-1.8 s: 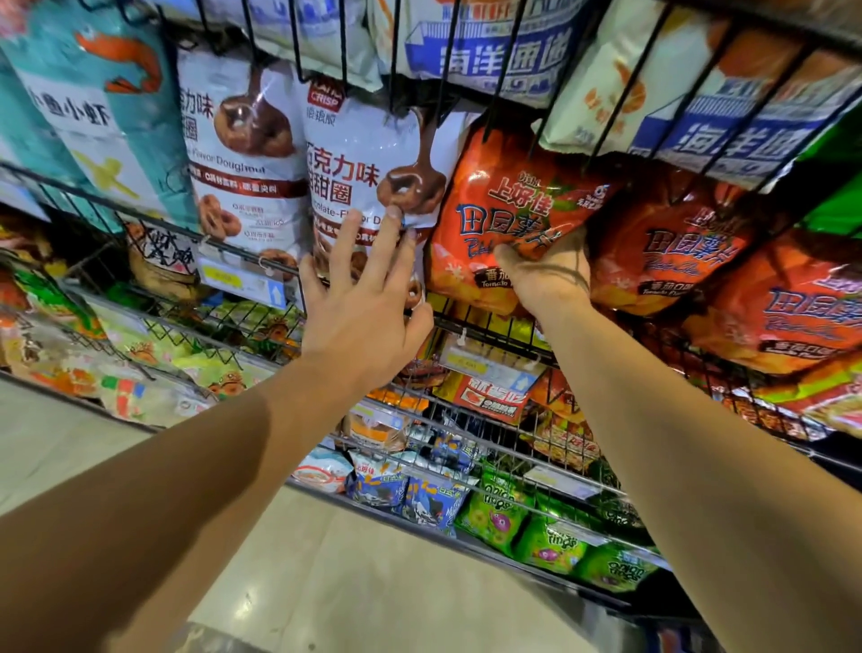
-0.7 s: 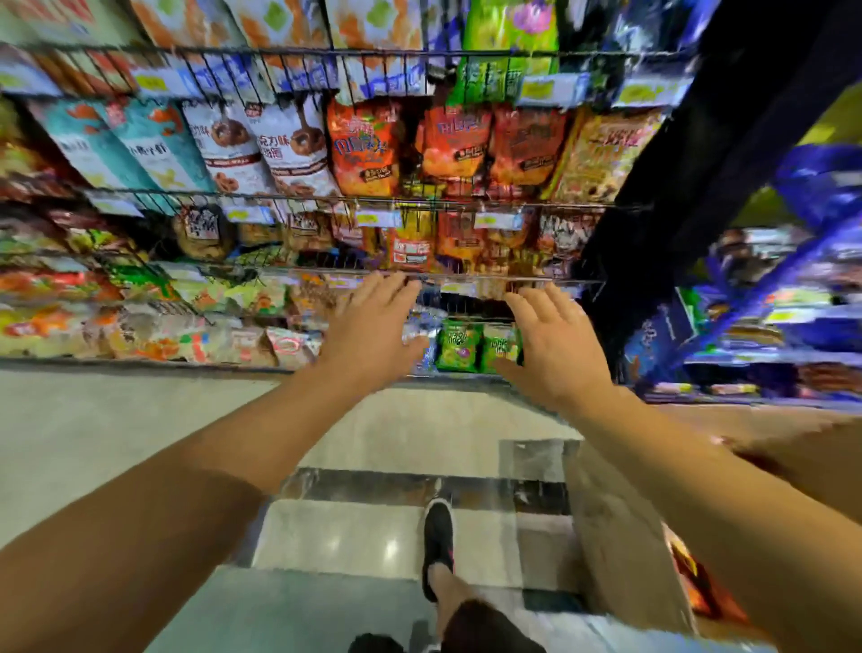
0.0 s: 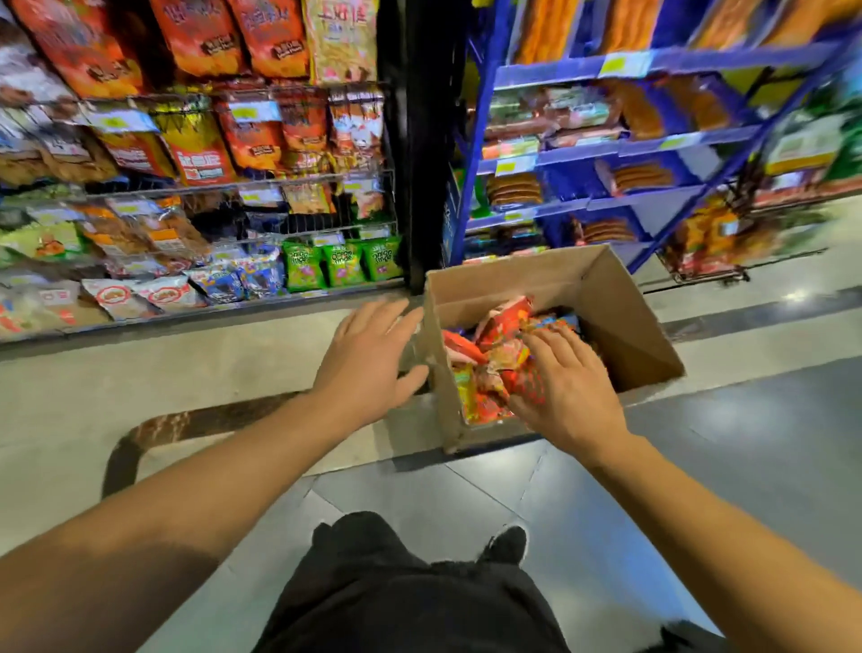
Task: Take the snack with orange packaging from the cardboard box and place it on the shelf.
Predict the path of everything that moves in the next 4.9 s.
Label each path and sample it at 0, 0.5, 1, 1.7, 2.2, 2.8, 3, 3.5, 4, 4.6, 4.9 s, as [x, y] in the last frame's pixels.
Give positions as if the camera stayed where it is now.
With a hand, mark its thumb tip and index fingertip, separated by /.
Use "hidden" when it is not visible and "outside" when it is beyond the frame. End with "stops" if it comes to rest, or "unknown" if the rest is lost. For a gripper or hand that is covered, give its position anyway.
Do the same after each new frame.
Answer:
orange tomato potato chip bag: [462, 347] [462, 347] [462, 347] [462, 347] [457, 334] [516, 334] [524, 334] [492, 368] [495, 374] [519, 301] [506, 302]
orange tomato potato chip bag: [523, 382] [523, 382] [523, 382] [523, 382] [523, 382] [523, 382] [523, 382] [523, 382] [537, 381] [595, 303] [624, 311]
left hand: [425, 364]/[417, 307] [549, 378]/[527, 338] [532, 365]/[515, 337] [491, 360]/[470, 349] [474, 342]/[443, 340] [498, 335]/[489, 314] [511, 316]/[485, 319] [500, 373]/[468, 372] [498, 379]/[473, 376] [525, 309]/[495, 306] [508, 317]/[473, 302]
right hand: [508, 403]/[529, 347] [628, 388]/[637, 340] [586, 368]/[591, 339] [529, 365]/[523, 343] [520, 369]/[518, 349] [527, 350]/[517, 319] [526, 340]/[528, 328] [552, 383]/[555, 375] [537, 389]/[546, 367] [589, 310]/[613, 291] [620, 323]/[650, 296]

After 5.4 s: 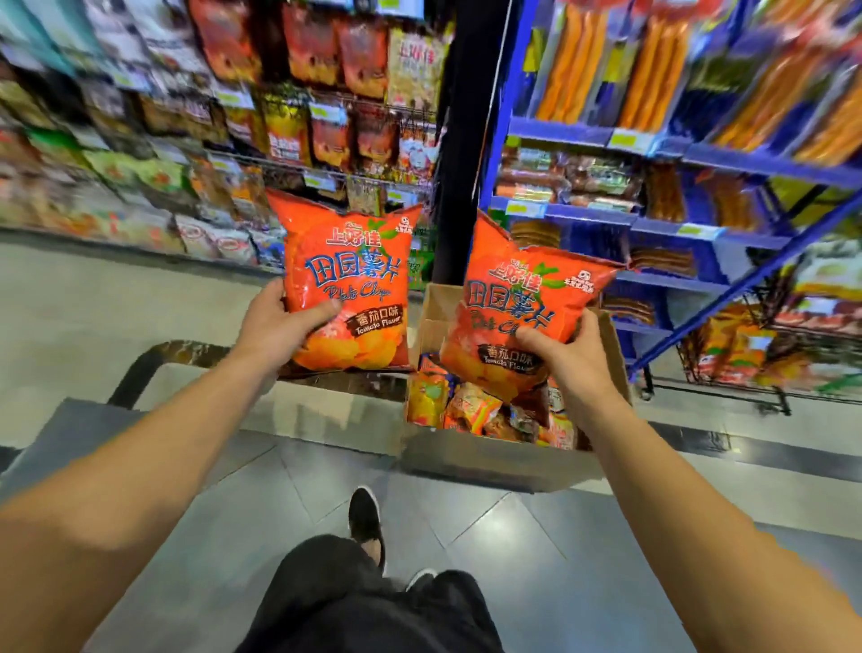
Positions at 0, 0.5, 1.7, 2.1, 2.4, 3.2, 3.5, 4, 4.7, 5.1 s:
orange tomato potato chip bag: [347, 283] [152, 189] [151, 24] [189, 36] [205, 50] [211, 50] [212, 47] [205, 45] outside [203, 21]
orange tomato potato chip bag: [519, 312] [356, 190] [257, 1] [277, 43] [295, 55] [298, 44] [301, 51] stops
left hand: [341, 307]/[324, 288] [164, 213]/[138, 192] [158, 47]/[149, 47] [194, 54]/[191, 62] [211, 71]/[208, 71] [215, 74]/[209, 67] [217, 82]/[206, 64] [210, 79]/[203, 63] [186, 44]/[167, 7] [192, 77]/[175, 45]
right hand: [517, 334]/[553, 308] [356, 208]/[397, 174] [259, 32]/[278, 1] [282, 68]/[295, 49] [292, 68]/[306, 71] [282, 70]/[290, 41] [287, 78]/[296, 51] [252, 54]/[267, 54] [209, 32]/[240, 14] [208, 51]/[240, 38]

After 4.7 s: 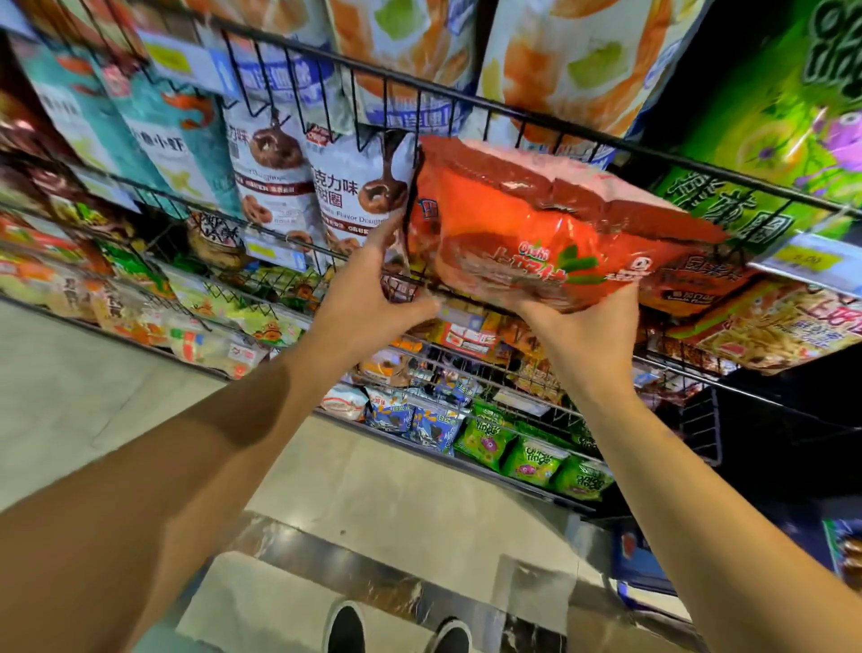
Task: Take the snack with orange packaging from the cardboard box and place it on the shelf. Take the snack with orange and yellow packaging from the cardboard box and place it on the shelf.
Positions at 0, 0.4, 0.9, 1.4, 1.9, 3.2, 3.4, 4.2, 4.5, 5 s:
orange tomato potato chip bag: [545, 232] [472, 237] [453, 236] [437, 232] [437, 232] hidden hidden hidden hidden hidden
left hand: [440, 298]/[410, 212] [398, 296]/[375, 231] [381, 316]/[371, 254] [376, 319]/[370, 253] [380, 311]/[370, 248] unknown
right hand: [502, 289]/[567, 246] [450, 273]/[505, 241] [441, 268]/[466, 241] [434, 297]/[451, 236] [397, 296]/[415, 213] unknown

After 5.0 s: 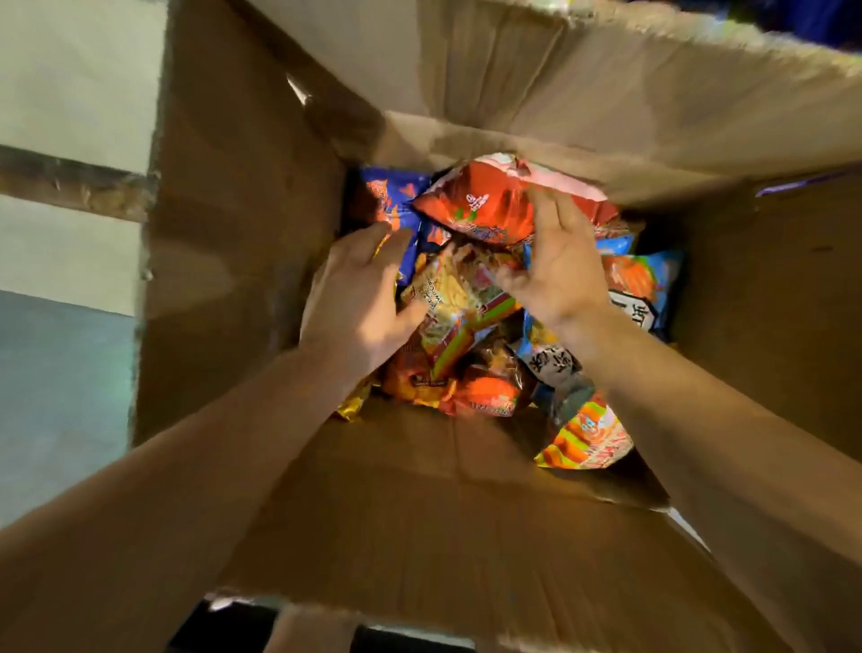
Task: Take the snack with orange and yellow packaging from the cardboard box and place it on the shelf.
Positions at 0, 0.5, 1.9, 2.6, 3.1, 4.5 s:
orange tomato potato chip bag: [501, 202] [494, 193] [386, 271] [463, 319] [439, 307] hidden
orange and yellow striped prawn cracker bag: [587, 431] [587, 431] [587, 431] [608, 421] [552, 348] hidden
orange and yellow striped prawn cracker bag: [461, 299] [461, 299] [482, 282] [474, 284] stops
left hand: [421, 296]/[399, 225] [425, 279]/[396, 210] [389, 297]/[342, 249] [469, 340]/[419, 292] [440, 325]/[392, 276] unknown
right hand: [493, 271]/[536, 189] [499, 228]/[527, 155] [464, 284]/[492, 298] [576, 402]/[591, 350] [571, 293]/[582, 317] unknown

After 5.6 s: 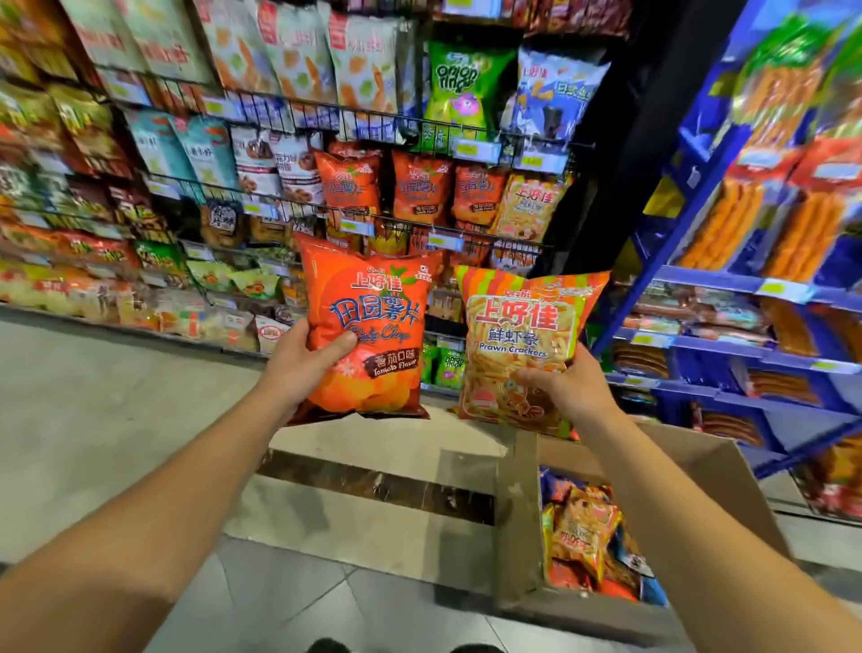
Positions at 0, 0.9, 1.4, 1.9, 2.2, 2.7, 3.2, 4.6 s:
orange tomato potato chip bag: [365, 327] [384, 206] [423, 182] [418, 200] [418, 193] [421, 195] [417, 202] [407, 202]
orange and yellow striped prawn cracker bag: [523, 347] [481, 239] [485, 219] [473, 223] [472, 224] [478, 218] [473, 219] [464, 213]
left hand: [359, 332]/[344, 316] [380, 212]/[367, 203] [399, 187]/[390, 172] [396, 190]/[397, 190] [402, 203]/[388, 165] [408, 184]/[396, 172] [410, 192]/[395, 181] [447, 204]/[437, 203]
right hand: [513, 370]/[534, 342] [472, 248]/[487, 235] [474, 231]/[493, 219] [457, 234]/[479, 225] [460, 234]/[477, 224] [467, 231]/[484, 220] [463, 232]/[479, 221] [456, 237]/[477, 220]

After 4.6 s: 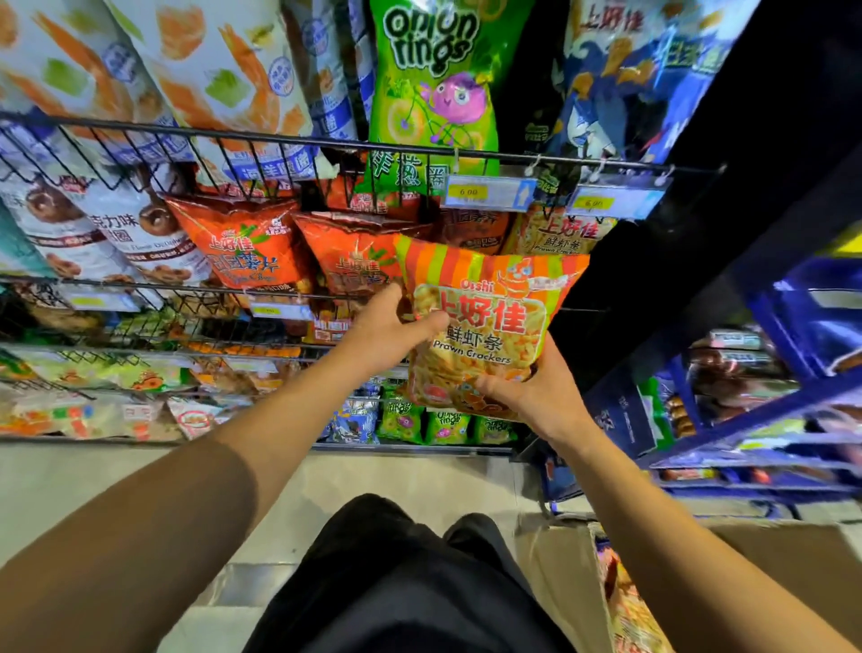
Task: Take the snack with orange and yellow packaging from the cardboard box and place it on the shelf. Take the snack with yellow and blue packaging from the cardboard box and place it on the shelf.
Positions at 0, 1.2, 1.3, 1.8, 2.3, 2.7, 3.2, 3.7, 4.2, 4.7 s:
orange and yellow striped prawn cracker bag: [482, 327] [483, 255] [479, 258] [479, 255] [476, 255] [476, 253] [475, 257] [475, 257] hidden hidden
left hand: [446, 311]/[422, 293] [427, 355]/[412, 295] [426, 359]/[412, 296] [423, 362]/[413, 297] [417, 362]/[412, 298] [422, 351]/[411, 293] [487, 421]/[485, 356] outside/[735, 620] outside outside
right hand: [474, 380]/[504, 328] [497, 257]/[504, 269] [473, 274]/[492, 279] [482, 271]/[506, 274] [474, 274]/[500, 274] [471, 281]/[510, 265] [537, 452]/[566, 396] outside outside outside

